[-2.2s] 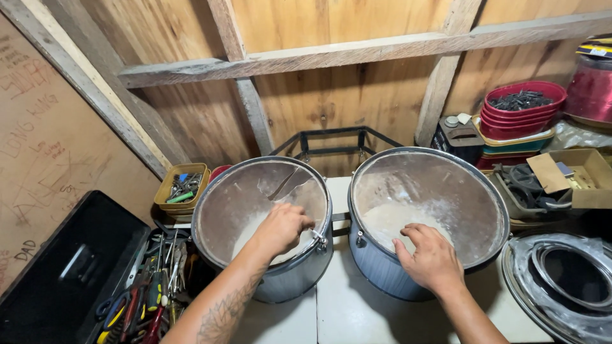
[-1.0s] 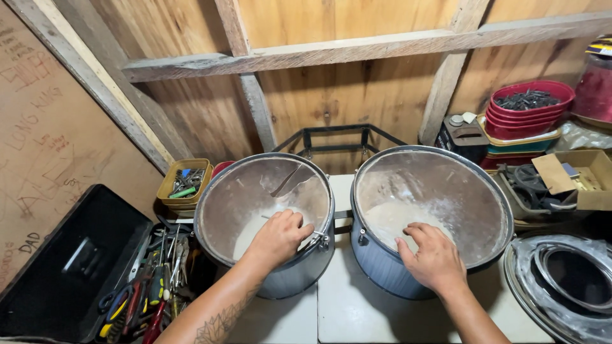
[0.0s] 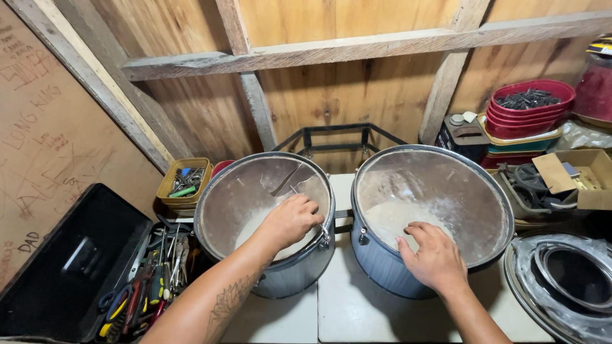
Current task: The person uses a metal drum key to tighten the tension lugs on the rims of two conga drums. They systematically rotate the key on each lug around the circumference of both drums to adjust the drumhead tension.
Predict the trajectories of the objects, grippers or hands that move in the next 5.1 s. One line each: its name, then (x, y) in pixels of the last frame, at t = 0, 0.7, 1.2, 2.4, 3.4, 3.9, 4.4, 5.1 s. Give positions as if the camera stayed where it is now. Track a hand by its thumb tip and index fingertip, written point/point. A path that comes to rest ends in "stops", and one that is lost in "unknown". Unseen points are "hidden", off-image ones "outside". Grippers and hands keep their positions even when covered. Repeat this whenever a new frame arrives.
long thin metal drum key: (308, 207) (294, 224) (295, 231) (294, 251) (339, 264) (358, 248) (359, 252) (291, 241)
left hand: (311, 219)/(316, 222) (299, 231)/(310, 226) (294, 238)/(306, 232) (301, 258)/(309, 247) (349, 309)/(346, 303) (387, 264)/(372, 261) (366, 249)/(365, 248) (318, 238)/(321, 232)

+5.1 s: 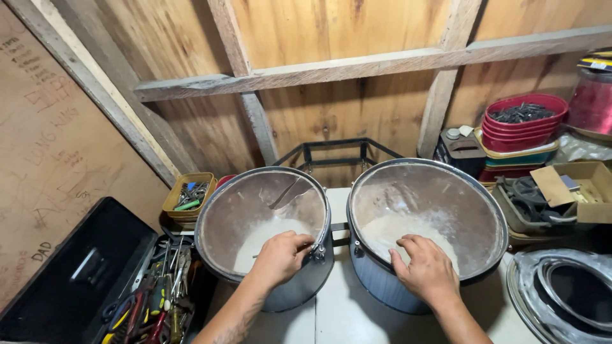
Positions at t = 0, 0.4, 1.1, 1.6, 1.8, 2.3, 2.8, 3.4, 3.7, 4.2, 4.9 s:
long thin metal drum key: (285, 251) (287, 239) (292, 233) (295, 249) (292, 249) (286, 252) (288, 236) (292, 231) (299, 243) (288, 239) (296, 224)
left hand: (310, 249)/(314, 243) (301, 249)/(316, 239) (315, 248)/(314, 242) (321, 251)/(311, 254) (315, 250)/(309, 250) (309, 244)/(308, 246) (303, 255)/(315, 246) (321, 247)/(312, 245) (323, 248)/(317, 246) (301, 251)/(315, 249) (307, 241)/(324, 241)

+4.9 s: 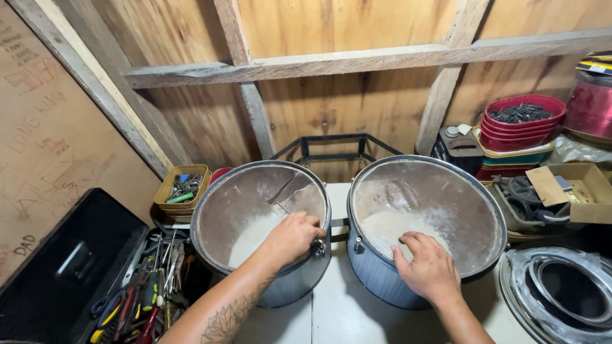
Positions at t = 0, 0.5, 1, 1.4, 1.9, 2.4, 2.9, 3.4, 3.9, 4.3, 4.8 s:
long thin metal drum key: (296, 220) (300, 244) (286, 236) (294, 223) (299, 239) (289, 231) (298, 228) (294, 226) (298, 228) (289, 221) (296, 257)
left hand: (307, 237)/(325, 238) (317, 247)/(316, 247) (306, 248)/(316, 244) (312, 240)/(326, 239) (306, 247)/(315, 246) (311, 248)/(320, 243) (313, 241)/(323, 242) (307, 247)/(313, 245) (282, 239)/(283, 213) (238, 228)/(237, 217) (227, 224)/(224, 217)
right hand: (395, 250)/(401, 241) (395, 250)/(400, 241) (396, 250)/(399, 243) (395, 250)/(400, 241) (395, 250)/(399, 243) (395, 250)/(398, 243) (395, 250)/(399, 242) (394, 251)/(394, 244) (321, 245)/(320, 231) (280, 241)/(283, 214) (253, 300)/(259, 278)

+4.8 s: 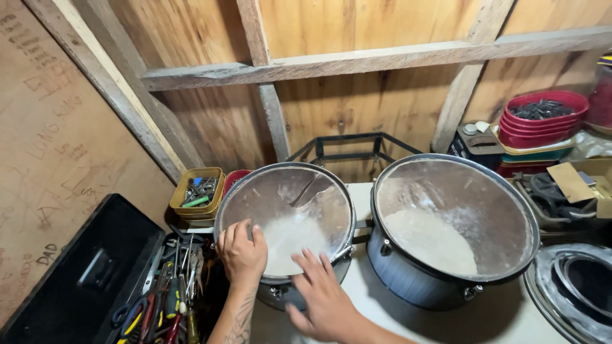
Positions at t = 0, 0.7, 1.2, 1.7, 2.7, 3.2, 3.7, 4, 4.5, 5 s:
long thin metal drum key: (330, 262) (381, 256) (384, 256) (378, 255) (380, 257) (377, 267) (378, 259) (383, 248) (388, 245) (388, 253)
right hand: (289, 307)/(294, 284) (406, 269)/(394, 260) (364, 251)/(362, 247) (362, 249)/(358, 231) (360, 255)/(360, 252) (357, 256)/(360, 257) (365, 256)/(363, 259) (362, 248)/(361, 250) stops

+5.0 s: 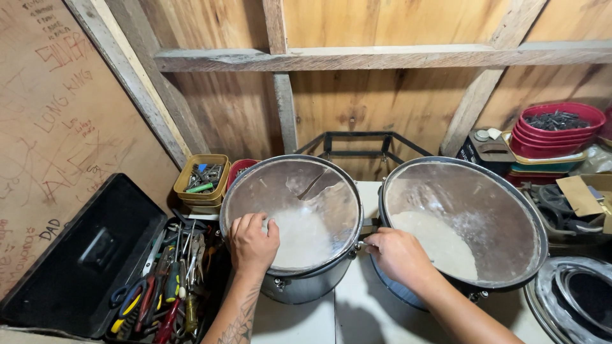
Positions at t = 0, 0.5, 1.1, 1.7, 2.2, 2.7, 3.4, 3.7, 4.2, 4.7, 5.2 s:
long thin metal drum key: (395, 252) (386, 260) (386, 258) (391, 252) (383, 233) (361, 217) (338, 256) (367, 265) (390, 247) (368, 223) (331, 240)
right hand: (369, 249)/(368, 248) (374, 256)/(373, 260) (371, 254)/(370, 254) (404, 258)/(396, 253) (395, 232)/(399, 226) (350, 220)/(361, 202) (313, 287)/(319, 266) (370, 299)/(370, 262) (403, 257)/(404, 251) (375, 215)/(374, 207) (313, 263)/(313, 232)

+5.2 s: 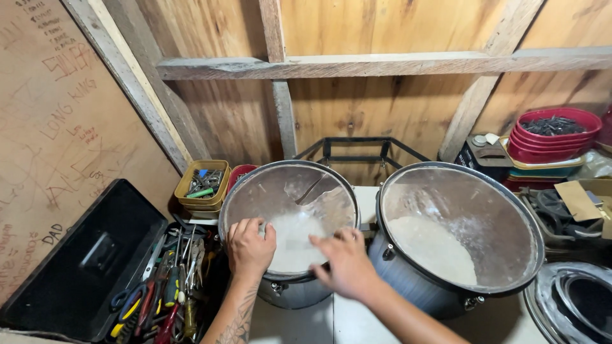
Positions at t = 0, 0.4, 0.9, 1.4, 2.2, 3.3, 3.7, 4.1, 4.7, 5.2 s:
long thin metal drum key: (327, 246) (365, 269) (381, 259) (380, 260) (373, 271) (375, 273) (365, 289) (366, 291) (376, 259) (367, 224)
right hand: (309, 269)/(310, 238) (372, 303)/(368, 287) (381, 277)/(386, 259) (361, 251)/(359, 251) (360, 251)/(364, 262) (360, 255)/(369, 262) (353, 252)/(362, 258) (355, 254)/(364, 260) (383, 259)/(358, 245) (363, 231)/(368, 236)

